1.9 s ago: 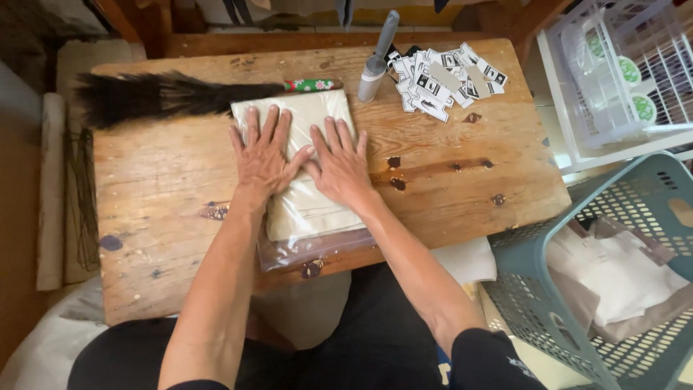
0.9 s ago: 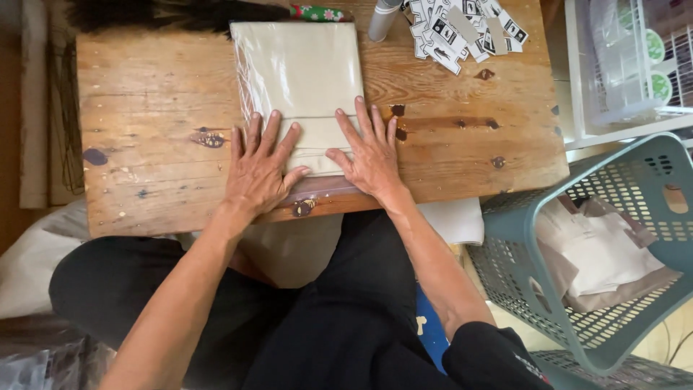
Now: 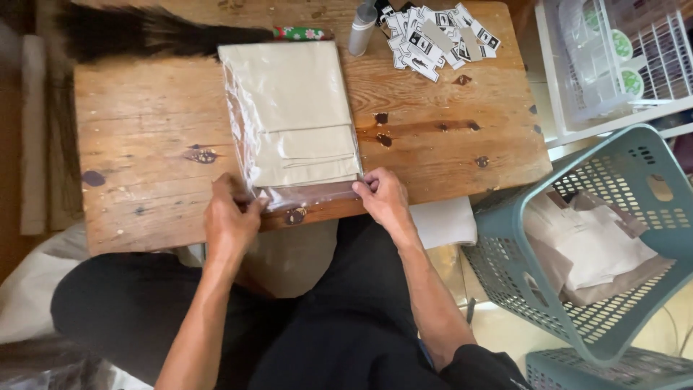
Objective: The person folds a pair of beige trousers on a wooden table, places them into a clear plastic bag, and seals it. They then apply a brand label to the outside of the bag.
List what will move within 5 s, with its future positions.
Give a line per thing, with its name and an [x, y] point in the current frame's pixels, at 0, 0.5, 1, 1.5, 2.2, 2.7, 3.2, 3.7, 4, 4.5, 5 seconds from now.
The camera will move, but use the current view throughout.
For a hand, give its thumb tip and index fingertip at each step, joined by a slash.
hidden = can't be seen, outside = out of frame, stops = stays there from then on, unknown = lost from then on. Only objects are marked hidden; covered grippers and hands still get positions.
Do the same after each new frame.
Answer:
left hand: [265, 203]/[227, 175] [258, 208]/[225, 186] [299, 193]/[295, 153] [312, 192]/[291, 151] [295, 142]/[289, 117] [300, 99]/[284, 70] [302, 109]/[289, 63] [317, 183]/[306, 145] [311, 185]/[295, 150] [261, 190]/[224, 159] [264, 190]/[241, 163]
right hand: [354, 186]/[365, 181] [362, 186]/[373, 181] [291, 192]/[297, 159] [321, 182]/[332, 163] [283, 90]/[298, 64] [293, 116]/[296, 70] [307, 159]/[326, 122] [308, 169]/[326, 125] [326, 183]/[344, 144] [300, 193]/[315, 148] [289, 200]/[300, 156]

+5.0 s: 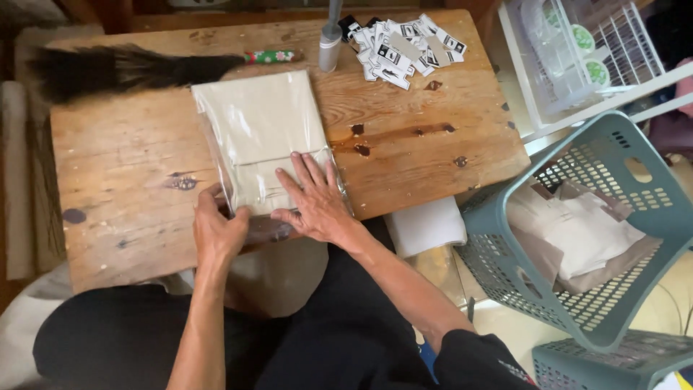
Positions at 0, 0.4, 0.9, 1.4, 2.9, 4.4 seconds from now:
beige trousers in clear plastic bag: [269, 149] [271, 155] [252, 142] [315, 199] [281, 142] [279, 144]
white Crocodile brand label: [391, 73] [391, 73] [391, 73] [391, 73] [387, 95] [384, 169]
left hand: [245, 209]/[220, 186] [250, 200]/[223, 192] [242, 183]/[241, 158] [274, 233]/[265, 224] [269, 192]/[253, 172] [267, 217]/[254, 200]
right hand: [269, 216]/[277, 173] [353, 116]/[367, 98] [278, 213]/[276, 163] [346, 228]/[336, 216] [388, 103]/[396, 92] [360, 180]/[369, 169]

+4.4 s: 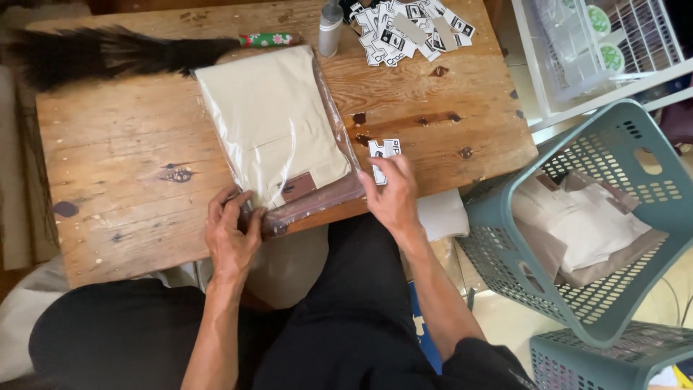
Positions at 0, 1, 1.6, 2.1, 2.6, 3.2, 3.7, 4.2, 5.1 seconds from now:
white Crocodile brand label: [386, 160] [385, 157] [414, 185] [414, 200] [321, 233] [296, 194] [292, 174] [263, 123] [263, 117]
left hand: [263, 209]/[250, 192] [269, 206]/[254, 182] [276, 212]/[266, 193] [284, 222]/[282, 216] [273, 209]/[273, 209] [259, 207]/[261, 205] [273, 213]/[274, 208] [275, 215]/[274, 209] [277, 214]/[268, 207]
right hand: [360, 172]/[370, 160] [238, 95]/[255, 57] [399, 181]/[439, 167] [410, 204]/[419, 201] [330, 240]/[348, 218] [307, 196]/[307, 186] [275, 221]/[290, 179] [259, 168]/[261, 129] [335, 245]/[344, 202]

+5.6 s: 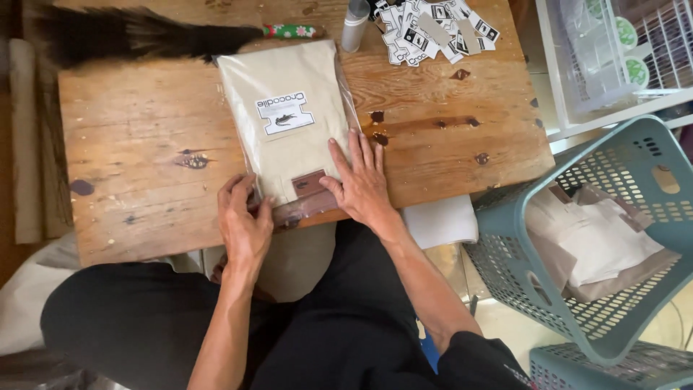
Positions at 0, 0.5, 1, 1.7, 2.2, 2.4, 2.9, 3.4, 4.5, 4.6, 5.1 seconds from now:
left hand: [270, 200]/[254, 176] [258, 203]/[247, 180] [278, 213]/[265, 195] [324, 252]/[318, 212] [328, 256]/[318, 212] [330, 256]/[316, 212] [337, 254]/[320, 210] [366, 240]/[347, 199] [363, 230]/[347, 197] stops
right hand: [319, 179]/[331, 141] [315, 184]/[332, 144] [374, 185]/[394, 153] [374, 192]/[392, 153] [366, 191]/[388, 151] [367, 190]/[389, 152] [366, 192]/[368, 180] [370, 187]/[364, 182] [352, 195]/[368, 181] stops

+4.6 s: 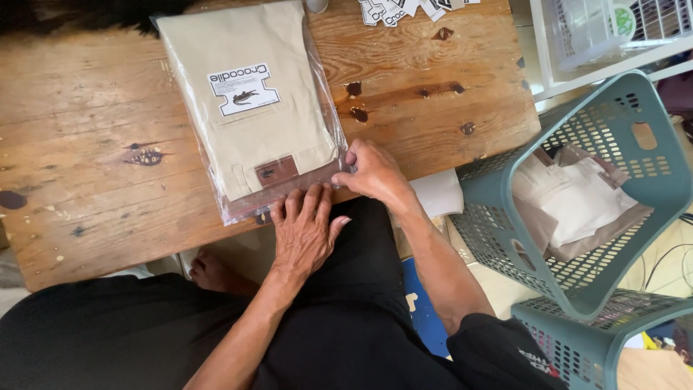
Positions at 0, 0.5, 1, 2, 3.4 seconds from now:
right hand: [334, 182]/[348, 165] [329, 181]/[351, 163] [359, 174]/[378, 160] [350, 174]/[353, 170] [327, 183]/[336, 179]

